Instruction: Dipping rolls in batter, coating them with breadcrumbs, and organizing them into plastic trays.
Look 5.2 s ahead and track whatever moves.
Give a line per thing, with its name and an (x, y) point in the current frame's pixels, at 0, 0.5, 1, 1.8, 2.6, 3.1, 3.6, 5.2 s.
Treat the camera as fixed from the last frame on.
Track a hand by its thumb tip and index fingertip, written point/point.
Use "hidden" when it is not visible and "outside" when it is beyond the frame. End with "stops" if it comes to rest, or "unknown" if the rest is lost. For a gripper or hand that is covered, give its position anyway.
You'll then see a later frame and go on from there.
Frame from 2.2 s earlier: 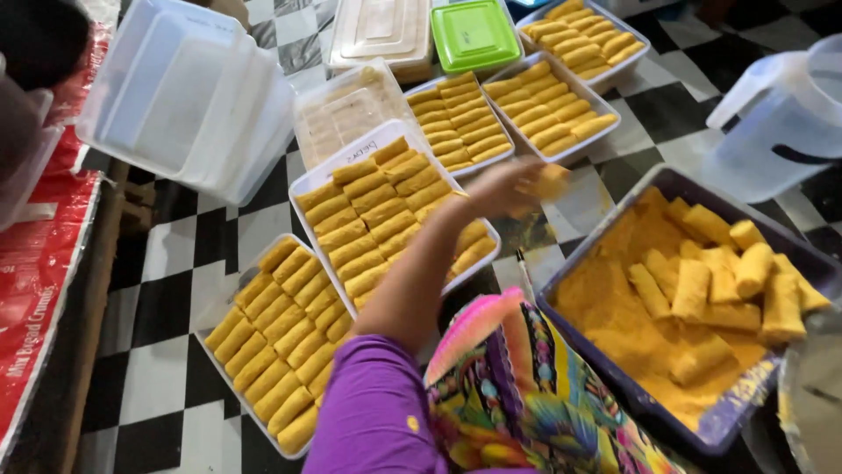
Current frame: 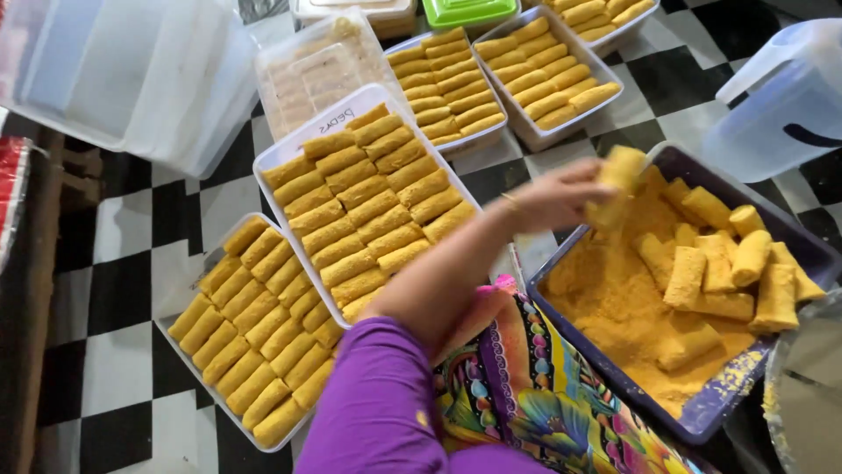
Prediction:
breaded roll: (614, 184) (382, 117) (379, 119) stops
breaded roll: hidden hidden hidden (707, 305) (580, 244) (389, 292) (373, 302) (373, 302)
breaded roll: (655, 261) (655, 261) (655, 261) (655, 261) (655, 261) (655, 261) (655, 261) (446, 208)
left hand: (609, 192)/(624, 175) (381, 110)/(382, 107) (383, 110)/(362, 87) (654, 288)/(686, 285) (587, 245)/(586, 203) (393, 304)/(388, 274) (594, 283)/(601, 276) (442, 225)/(439, 195)

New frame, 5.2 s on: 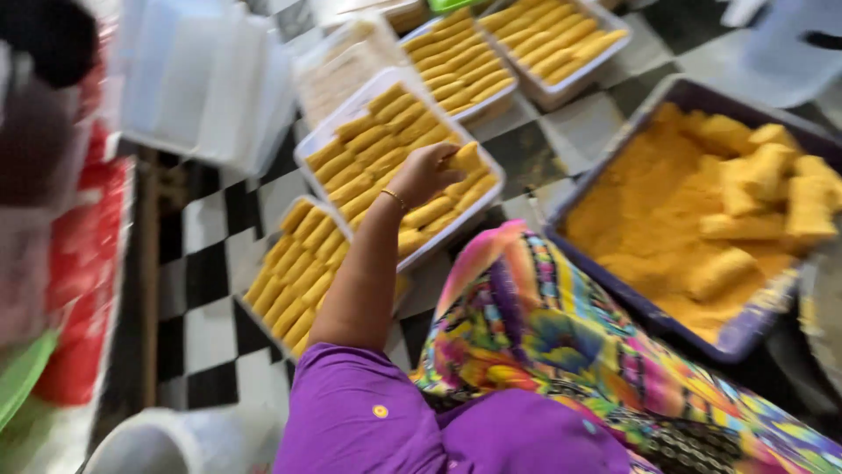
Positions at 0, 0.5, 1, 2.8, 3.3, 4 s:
breaded roll: (460, 159) (392, 227) hidden (392, 236) stops
breaded roll: hidden hidden hidden (629, 193) (394, 209) (393, 219)
left hand: (462, 182)/(458, 156) (399, 242)/(390, 223) (480, 202)/(464, 183) (614, 203)/(612, 188) (402, 218)/(400, 197) (704, 191)/(698, 189)

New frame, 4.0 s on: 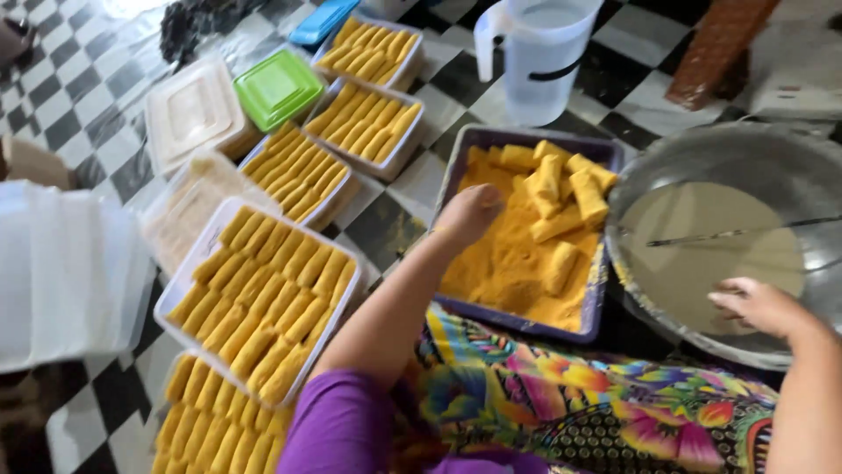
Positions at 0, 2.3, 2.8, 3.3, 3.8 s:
breaded roll: (497, 200) hidden (224, 358) stops
left hand: (496, 209)/(492, 209) (270, 302)/(241, 292) (547, 185)/(548, 187) (537, 189)/(504, 208) (522, 203)/(520, 200)
right hand: (716, 299)/(720, 292) (714, 272)/(710, 259) (709, 298)/(713, 288) stops

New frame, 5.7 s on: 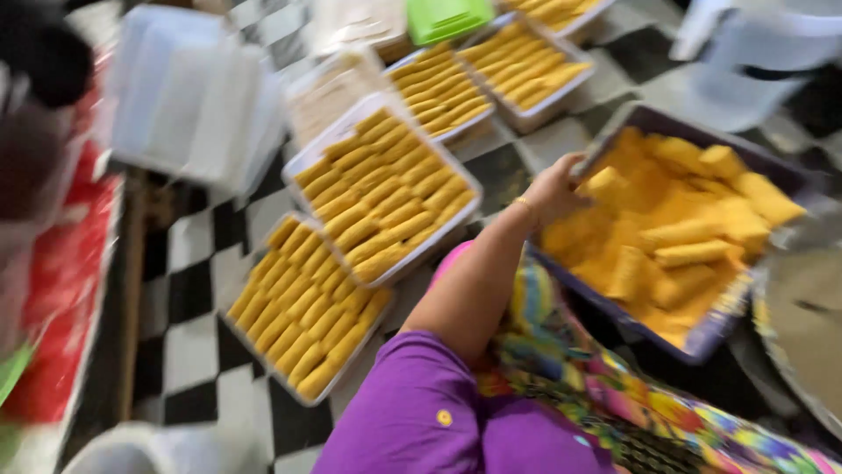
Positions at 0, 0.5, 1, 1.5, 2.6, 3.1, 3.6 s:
breaded roll: (599, 186) (360, 197) (350, 206) (338, 217) stops
breaded roll: (626, 274) (626, 274) (626, 274) (616, 271) (615, 190) (343, 198) hidden
left hand: (589, 206)/(584, 158) (365, 203)/(363, 188) (410, 181)/(398, 153) (626, 275)/(615, 253) (601, 205)/(603, 182) (353, 202)/(352, 185) (413, 175)/(403, 155)

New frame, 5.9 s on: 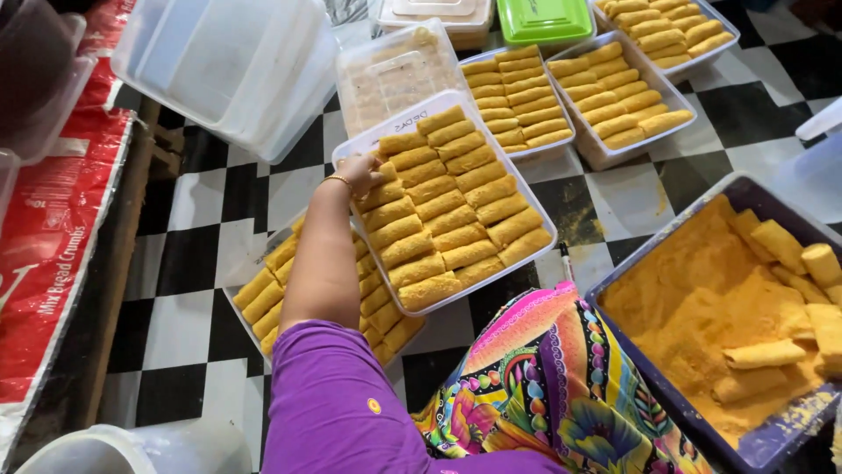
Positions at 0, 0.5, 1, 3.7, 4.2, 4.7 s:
breaded roll: (763, 354) (763, 354) (775, 337) (360, 169) (360, 169) hidden
left hand: (385, 180)/(380, 168) (546, 182)/(553, 154) (750, 332)/(752, 326) (399, 247)/(388, 233) (403, 242)/(385, 220) (494, 193)/(479, 161)

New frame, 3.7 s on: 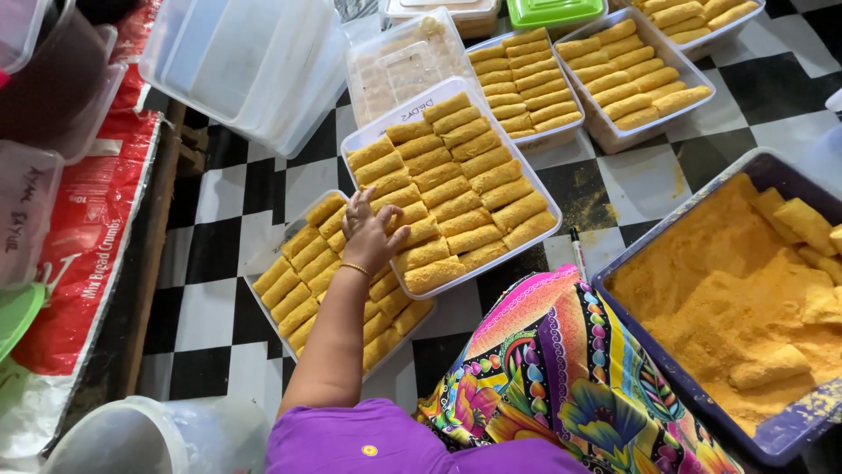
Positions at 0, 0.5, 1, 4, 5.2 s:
left hand: (408, 229)/(398, 215) (413, 225)/(395, 204) (500, 173)/(485, 141) (385, 143)/(370, 127) outside/(812, 267)

